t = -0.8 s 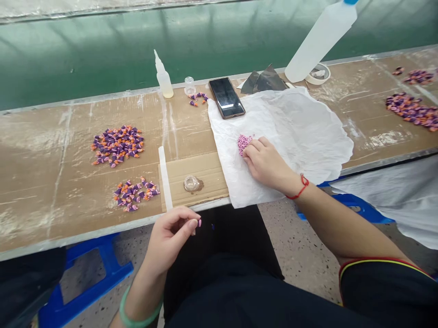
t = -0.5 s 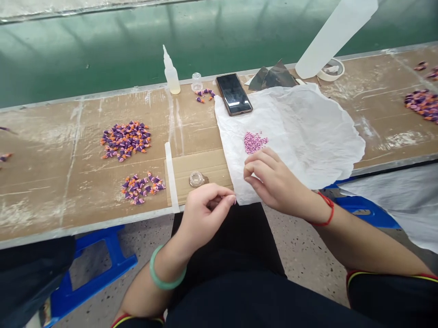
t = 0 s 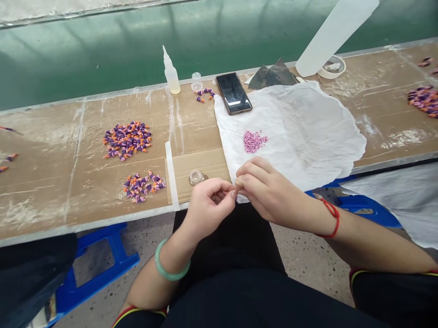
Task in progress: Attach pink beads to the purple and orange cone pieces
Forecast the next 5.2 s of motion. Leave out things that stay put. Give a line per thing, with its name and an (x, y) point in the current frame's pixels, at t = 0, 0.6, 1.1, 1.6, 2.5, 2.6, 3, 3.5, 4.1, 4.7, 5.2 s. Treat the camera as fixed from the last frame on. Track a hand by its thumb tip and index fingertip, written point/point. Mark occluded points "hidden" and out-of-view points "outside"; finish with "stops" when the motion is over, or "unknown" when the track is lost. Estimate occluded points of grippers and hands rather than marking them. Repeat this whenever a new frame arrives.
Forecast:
purple and orange cone piece: (233, 199) (233, 202) (197, 201) (190, 198) (187, 199) (188, 198) (189, 200) (190, 202) (193, 202) hidden hidden
tiny pink bead: hidden (236, 194) hidden hidden (194, 197) (194, 196) (195, 199) (195, 200) hidden hidden hidden
left hand: (237, 192)/(235, 200) (235, 196)/(230, 204) (202, 200)/(199, 201) (196, 200)/(192, 198) (192, 204)/(187, 198) (192, 204)/(187, 198) (194, 206)/(186, 200) (194, 207)/(186, 201) (196, 206)/(191, 202) (137, 178)/(137, 176) (121, 160)/(121, 154)
right hand: (243, 187)/(240, 199) (240, 192)/(243, 199) (206, 174)/(214, 178) (199, 175)/(205, 179) (199, 194)/(201, 201) (199, 194)/(202, 203) (198, 195)/(201, 205) (200, 196)/(202, 208) (199, 197)/(206, 212) (238, 160)/(236, 165) (249, 156)/(247, 161)

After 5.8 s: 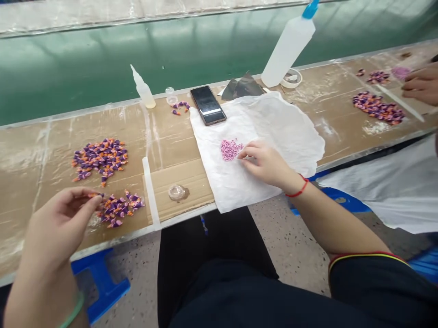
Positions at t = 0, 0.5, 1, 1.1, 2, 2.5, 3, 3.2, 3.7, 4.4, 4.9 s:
purple and orange cone piece: (99, 196) (135, 228) (161, 233) (162, 235) (173, 237) (197, 222) (202, 217) (204, 215) (208, 211) (165, 220) (148, 222)
tiny pink bead: hidden hidden hidden hidden hidden hidden hidden hidden (209, 204) (183, 203) (164, 202)
left hand: (104, 197)/(95, 196) (137, 232)/(131, 234) (159, 233)/(160, 237) (159, 233)/(161, 238) (169, 234)/(171, 240) (194, 217)/(197, 226) (212, 199)/(216, 207) (211, 200)/(212, 210) (208, 206)/(206, 216) (170, 221)/(166, 223) (151, 224)/(151, 222)
right hand: (243, 160)/(239, 163) (243, 160)/(237, 163) (238, 164)/(236, 168) (237, 164)/(235, 168) (233, 165)/(233, 169) (232, 167)/(232, 175) (219, 194)/(218, 204) (219, 195)/(218, 206) (210, 203)/(217, 209) (178, 190)/(184, 195) (166, 200)/(174, 204)

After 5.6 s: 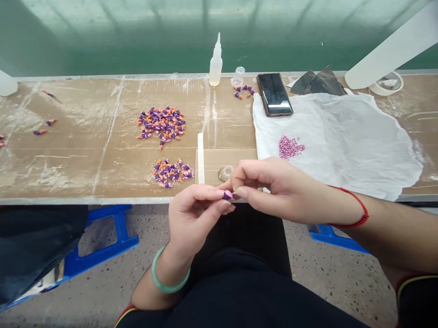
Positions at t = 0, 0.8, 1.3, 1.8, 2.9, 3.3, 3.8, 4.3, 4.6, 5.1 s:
purple and orange cone piece: (227, 195) (231, 197) (233, 195) (206, 185) hidden hidden hidden hidden hidden hidden
purple and orange cone piece: hidden hidden hidden hidden (169, 145) (232, 204) (273, 195) (275, 199) (276, 202) (258, 197)
left hand: (231, 202)/(226, 198) (234, 203)/(231, 202) (240, 203)/(234, 196) (204, 187)/(207, 187) (174, 147)/(169, 144) (232, 199)/(232, 203) (274, 190)/(274, 197) (274, 194)/(270, 202) (280, 196)/(273, 204) (270, 196)/(270, 208)
right hand: (235, 191)/(246, 200) (241, 193)/(246, 208) (242, 192)/(248, 204) (265, 176)/(258, 183) (301, 165)/(298, 169) (287, 162)/(286, 167) (286, 184)/(286, 194) (281, 190)/(282, 200) (286, 195)/(280, 203) (284, 195)/(292, 205)

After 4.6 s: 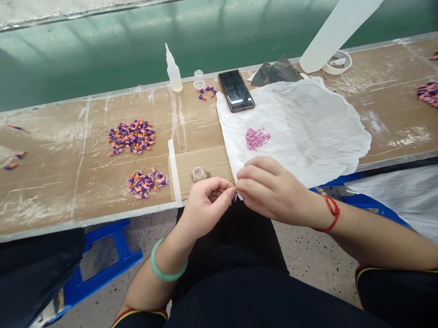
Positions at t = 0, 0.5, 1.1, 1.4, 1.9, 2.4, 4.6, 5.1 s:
purple and orange cone piece: (235, 196) (218, 195) (197, 193) (187, 195) (188, 195) (173, 197) hidden hidden
tiny pink bead: hidden (234, 189) (224, 188) (217, 188) (203, 187) (189, 187) hidden hidden
left hand: (237, 190)/(234, 199) (227, 191)/(228, 202) (201, 192)/(202, 194) (195, 196)/(191, 196) (193, 196)/(192, 196) (177, 201)/(177, 195) unknown
right hand: (240, 189)/(239, 196) (240, 189)/(245, 196) (229, 184)/(235, 193) (211, 170)/(216, 174) (202, 172)/(211, 175) (189, 186)/(194, 191) unknown

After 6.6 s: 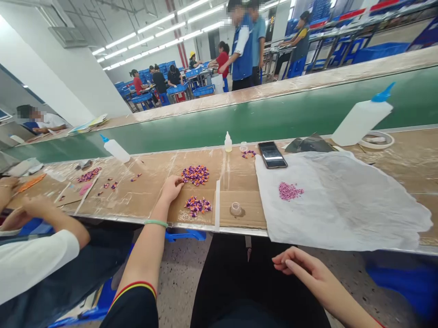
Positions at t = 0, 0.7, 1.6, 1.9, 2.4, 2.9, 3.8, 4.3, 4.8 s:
purple and orange cone piece: hidden (190, 203) (226, 248) (247, 236) (271, 226) (270, 227) (267, 231) (250, 225) (236, 220)
right hand: (281, 257)/(276, 266) (303, 218)/(301, 221) (291, 198)/(289, 202) (286, 203)/(287, 210) (280, 220)/(277, 228) (277, 219)/(280, 227) (279, 225)/(271, 231) (277, 226)/(280, 234) (260, 213)/(263, 218)

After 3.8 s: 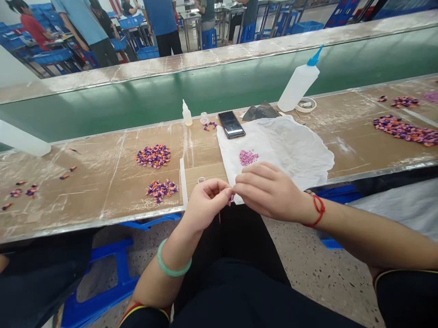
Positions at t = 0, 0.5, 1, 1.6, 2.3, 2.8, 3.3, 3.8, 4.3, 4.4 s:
purple and orange cone piece: (231, 200) (214, 198) (201, 197) (194, 198) (191, 194) (193, 196) (193, 196) (196, 196) (188, 193) (181, 192)
tiny pink bead: (234, 190) (233, 192) hidden hidden (197, 191) (200, 195) (199, 196) hidden hidden hidden
left hand: (241, 189)/(228, 199) (228, 193)/(229, 204) (203, 197)/(203, 199) (197, 198)/(195, 200) (193, 197)/(191, 195) (196, 199)/(193, 196) (197, 199)/(195, 198) (198, 198)/(197, 199) (189, 194)/(190, 195) (181, 193)/(182, 193)
right hand: (240, 192)/(234, 199) (239, 193)/(242, 199) (223, 184)/(226, 188) (208, 181)/(211, 183) (196, 194)/(204, 194) (199, 196)/(204, 199) (201, 196)/(205, 203) (204, 195)/(208, 203) (219, 175)/(217, 183) (222, 175)/(221, 183)

